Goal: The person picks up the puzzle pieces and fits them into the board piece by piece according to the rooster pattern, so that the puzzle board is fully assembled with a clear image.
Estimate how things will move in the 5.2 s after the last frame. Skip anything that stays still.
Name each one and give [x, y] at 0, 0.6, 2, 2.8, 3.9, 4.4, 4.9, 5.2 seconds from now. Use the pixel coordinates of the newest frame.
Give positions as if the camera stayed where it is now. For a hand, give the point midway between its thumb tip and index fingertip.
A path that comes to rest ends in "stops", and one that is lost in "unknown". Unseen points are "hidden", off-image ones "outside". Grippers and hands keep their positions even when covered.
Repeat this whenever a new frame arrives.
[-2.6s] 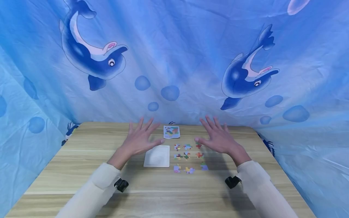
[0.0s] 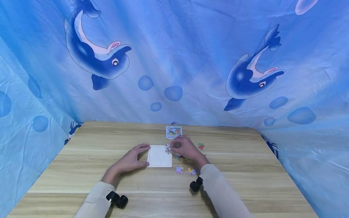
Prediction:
rooster head puzzle piece: [168, 148] [156, 150] stops
blue sky puzzle piece: [190, 148] [190, 148] [190, 148] [190, 148] [176, 147] [165, 149] stops
right hand: [167, 149] [154, 150] [186, 146] [189, 149] [175, 149] [164, 150] [161, 151] [160, 151]

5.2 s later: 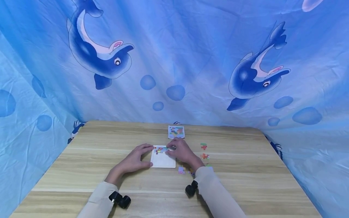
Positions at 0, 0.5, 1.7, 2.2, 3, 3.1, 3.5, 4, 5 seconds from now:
green and red corner puzzle piece: [203, 146] [203, 146] [203, 146] [204, 146] [204, 146] [204, 146] [204, 146] [195, 146] [171, 149]
right hand: [162, 151] [162, 151] [200, 146] [203, 147] [203, 148] [203, 148] [203, 147] [194, 145] [170, 150]

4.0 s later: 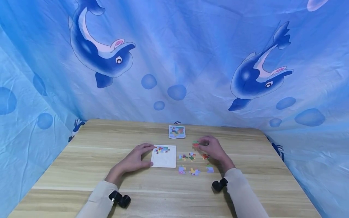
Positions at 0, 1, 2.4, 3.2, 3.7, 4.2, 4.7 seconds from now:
green and red corner puzzle piece: [196, 146] [172, 149] stops
rooster chest puzzle piece: [183, 157] [183, 157] [183, 157] [182, 157] [182, 157] [181, 157] [167, 155]
right hand: [195, 145] [170, 149] [179, 153] [182, 159] [182, 160] [179, 158] [166, 156]

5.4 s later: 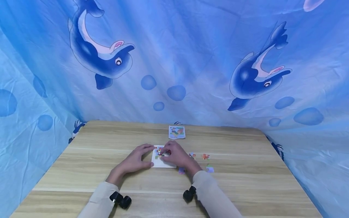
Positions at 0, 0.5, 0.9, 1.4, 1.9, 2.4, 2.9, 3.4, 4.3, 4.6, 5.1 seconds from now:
green wing puzzle piece: [193, 156] [193, 156] [193, 156] [193, 156] [193, 156] [193, 156] [192, 156] [192, 156] [185, 154] [175, 155] [165, 155]
right hand: [157, 158] [156, 157] [153, 157] [153, 157] [159, 154] [188, 156] [191, 160] [191, 160] [183, 156] [173, 157] [164, 157]

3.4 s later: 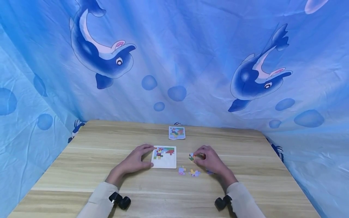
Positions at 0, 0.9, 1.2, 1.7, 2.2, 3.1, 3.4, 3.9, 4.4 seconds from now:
green wing puzzle piece: [193, 157] [185, 155] [175, 155] [165, 156] stops
right hand: [191, 160] [183, 157] [173, 157] [164, 158] [162, 158] [161, 158] [161, 158] [186, 156] [207, 159]

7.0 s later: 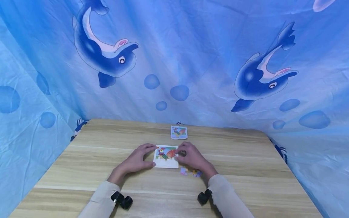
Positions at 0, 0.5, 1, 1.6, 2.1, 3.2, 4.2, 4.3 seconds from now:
lilac corner puzzle piece: [184, 170] [184, 170] [184, 170] [184, 170] [184, 171] [183, 170] [174, 165] [170, 164]
right hand: [171, 158] [170, 156] [167, 157] [182, 167] [184, 173] [183, 173] [173, 168] [170, 167]

